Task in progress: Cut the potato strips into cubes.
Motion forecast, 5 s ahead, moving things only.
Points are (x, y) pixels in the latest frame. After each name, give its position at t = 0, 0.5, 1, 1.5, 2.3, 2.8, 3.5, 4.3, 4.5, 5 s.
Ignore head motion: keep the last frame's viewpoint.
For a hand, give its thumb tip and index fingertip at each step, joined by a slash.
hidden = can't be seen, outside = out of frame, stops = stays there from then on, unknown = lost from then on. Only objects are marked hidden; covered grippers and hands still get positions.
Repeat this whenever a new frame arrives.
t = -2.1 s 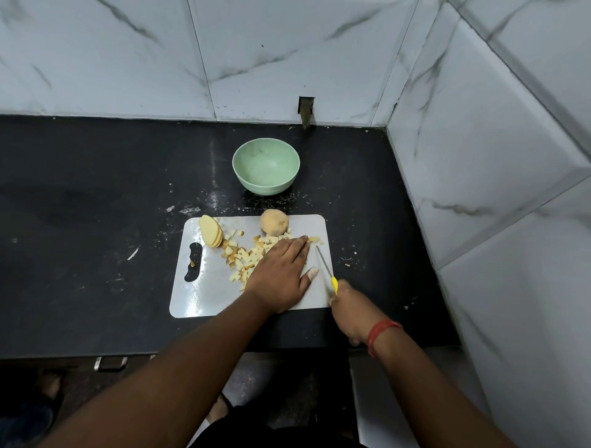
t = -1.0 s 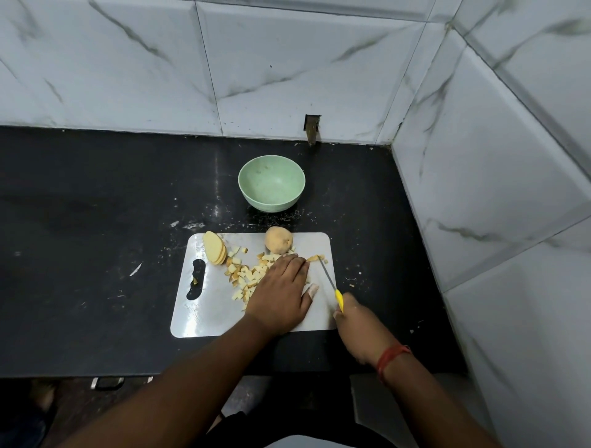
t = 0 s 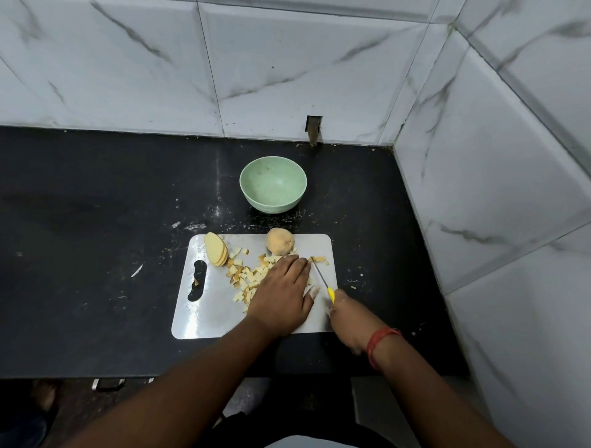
yellow-handled knife: (327, 285) (338, 296) (349, 291) (359, 282) (339, 289) (319, 289) (308, 282) (332, 279) (369, 268) (382, 273)
oval potato slice: (214, 248) (214, 248) (214, 248) (214, 248) (214, 248) (215, 246) (217, 245) (265, 249) (314, 276) (334, 287)
left hand: (314, 285)/(305, 262) (314, 286)/(304, 262) (317, 286)/(309, 269) (345, 287)/(337, 259) (279, 262)/(275, 243) (231, 249)/(215, 228) (223, 252)/(218, 229) (274, 255)/(270, 227) (325, 288)/(320, 258) (319, 312)/(322, 293)
right hand: (335, 308)/(334, 299) (340, 315)/(343, 320) (347, 314)/(346, 319) (351, 305)/(351, 312) (332, 311)/(332, 319) (314, 312)/(314, 321) (304, 304)/(304, 311) (324, 298)/(321, 304) (353, 284)/(349, 291) (363, 289)/(360, 294)

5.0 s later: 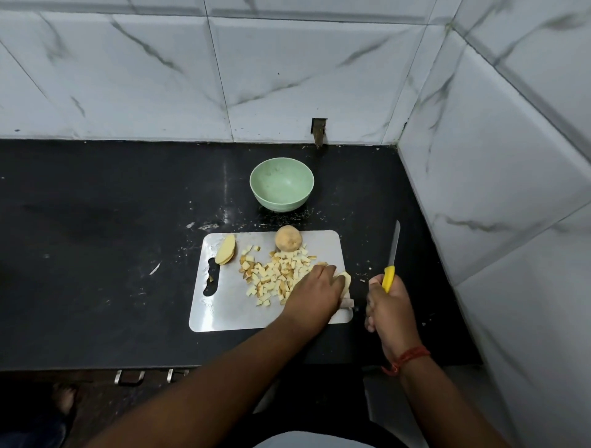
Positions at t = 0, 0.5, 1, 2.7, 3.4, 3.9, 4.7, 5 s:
yellow-handled knife: (391, 263) (383, 270) (367, 281) (356, 308) (341, 272) (344, 277) (358, 284) (339, 268)
oval potato slice: (344, 281) (335, 276) (333, 276) (333, 267) (333, 266) stops
left hand: (330, 306)/(332, 287) (345, 292)/(318, 278) (329, 314)/(328, 285) (331, 305)/(327, 279) (331, 307)/(327, 281) (332, 306)/(326, 277) (332, 302)/(326, 275) (331, 301)/(326, 277)
right hand: (373, 280)/(370, 285) (367, 287)/(363, 292) (355, 301)/(352, 302) (358, 342)/(359, 354) (351, 297)/(348, 293) (352, 297)/(350, 293) (364, 310)/(363, 309) (351, 298)/(348, 290)

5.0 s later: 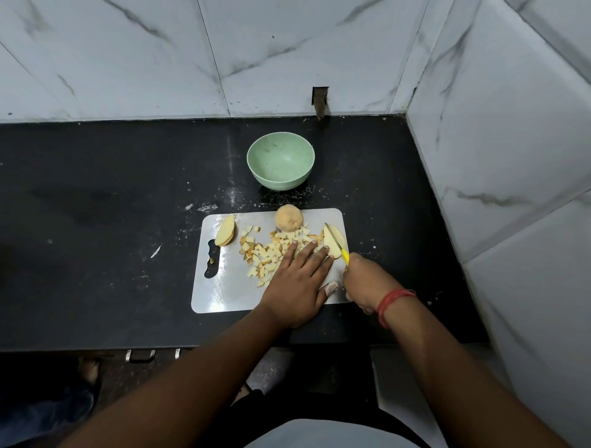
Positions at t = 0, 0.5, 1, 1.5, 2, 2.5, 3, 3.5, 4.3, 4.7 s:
yellow-handled knife: (341, 248) (341, 253) (353, 278) (363, 271) (343, 257) (344, 262) (354, 280) (366, 278) (337, 216) (330, 210)
oval potato slice: (333, 241) (334, 241) (333, 240) (334, 239) (336, 239) (336, 239) (336, 239) (336, 239) (333, 235) (325, 229)
left hand: (332, 281)/(328, 256) (333, 281)/(328, 257) (333, 282)/(326, 257) (334, 283)/(328, 254) (334, 284)/(329, 256) (334, 284)/(329, 255) (334, 283)/(329, 255) (333, 283)/(329, 256) (338, 288)/(332, 257) (349, 290)/(339, 253)
right hand: (353, 277)/(350, 270) (349, 273)/(349, 269) (361, 301)/(361, 299) (367, 297)/(371, 301) (352, 283)/(351, 280) (352, 287)/(349, 281) (362, 305)/(360, 301) (372, 300)/(375, 308) (340, 243)/(345, 233) (340, 231)/(333, 221)

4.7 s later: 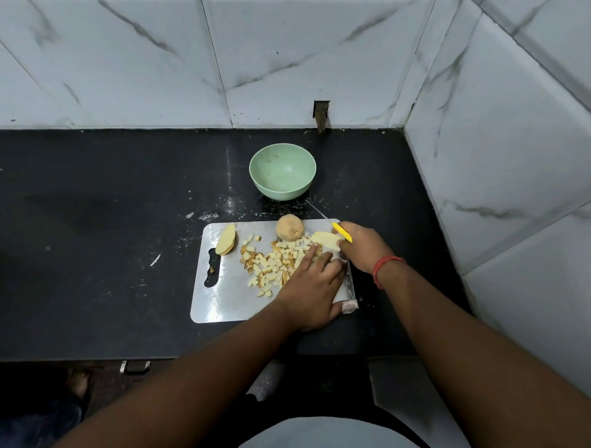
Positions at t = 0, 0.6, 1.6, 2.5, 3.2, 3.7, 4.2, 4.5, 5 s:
yellow-handled knife: (331, 221) (355, 265) (359, 294) (350, 288) (350, 291) (347, 285) (344, 284) (349, 294) (369, 272)
left hand: (350, 300)/(339, 263) (341, 289)/(327, 260) (336, 287)/(322, 260) (330, 285)/(321, 263) (329, 284)/(321, 262) (327, 283)/(320, 261) (327, 284)/(321, 262) (327, 284)/(320, 262) (332, 284)/(328, 262)
right hand: (341, 241)/(334, 232) (358, 282)/(356, 286) (364, 320)/(370, 319) (359, 317)/(359, 314) (357, 318)/(359, 316) (354, 308)/(356, 310) (354, 312)/(354, 305) (353, 316)/(356, 316) (365, 295)/(368, 304)

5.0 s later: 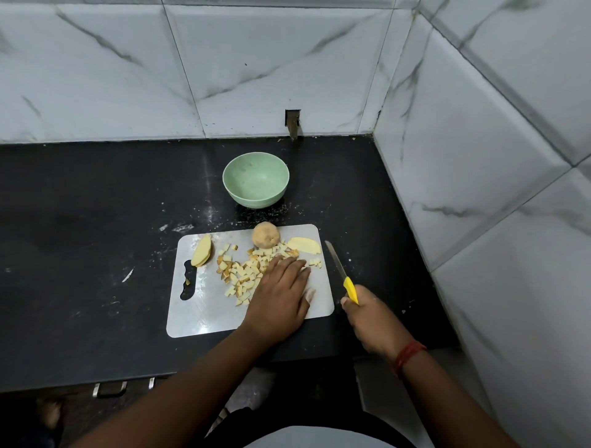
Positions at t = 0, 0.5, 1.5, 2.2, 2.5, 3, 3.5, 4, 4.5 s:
yellow-handled knife: (344, 274) (347, 271) (338, 268) (333, 281) (334, 283) (328, 281) (324, 282) (328, 284) (329, 289)
left hand: (309, 288)/(305, 267) (312, 288)/(304, 263) (326, 277)/(313, 254) (307, 280)/(297, 257) stops
right hand: (341, 297)/(345, 306) (343, 291)/(345, 298) (341, 289)/(343, 296) (340, 306)/(342, 308) (339, 304)/(343, 311) (336, 304)/(337, 308) (333, 303)/(335, 305) (338, 307)/(339, 311) (336, 310)/(339, 315)

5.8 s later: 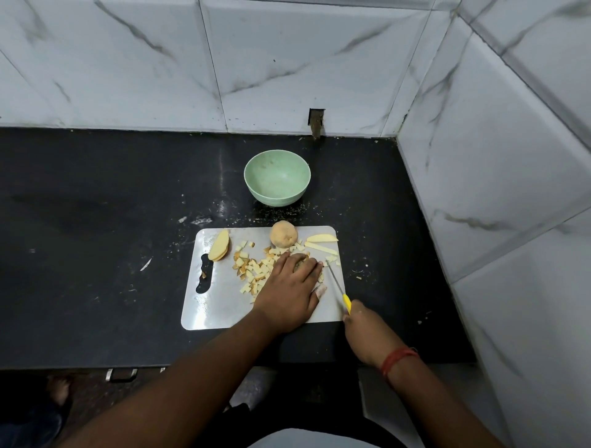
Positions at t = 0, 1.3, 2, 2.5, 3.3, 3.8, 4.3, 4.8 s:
yellow-handled knife: (342, 292) (344, 301) (366, 280) (355, 283) (363, 280) (366, 286) (362, 293) (342, 275)
left hand: (321, 285)/(317, 263) (319, 285)/(312, 264) (332, 289)/(323, 261) (333, 279)/(317, 251) (329, 301)/(325, 262) (325, 290)/(316, 254) (331, 283)/(316, 248) (325, 285)/(308, 256)
right hand: (350, 316)/(350, 315) (347, 322)/(351, 326) (362, 301)/(365, 309) (354, 303)/(355, 308) (359, 300)/(361, 300) (364, 307)/(365, 307) (359, 315)/(363, 323) (348, 299)/(353, 286)

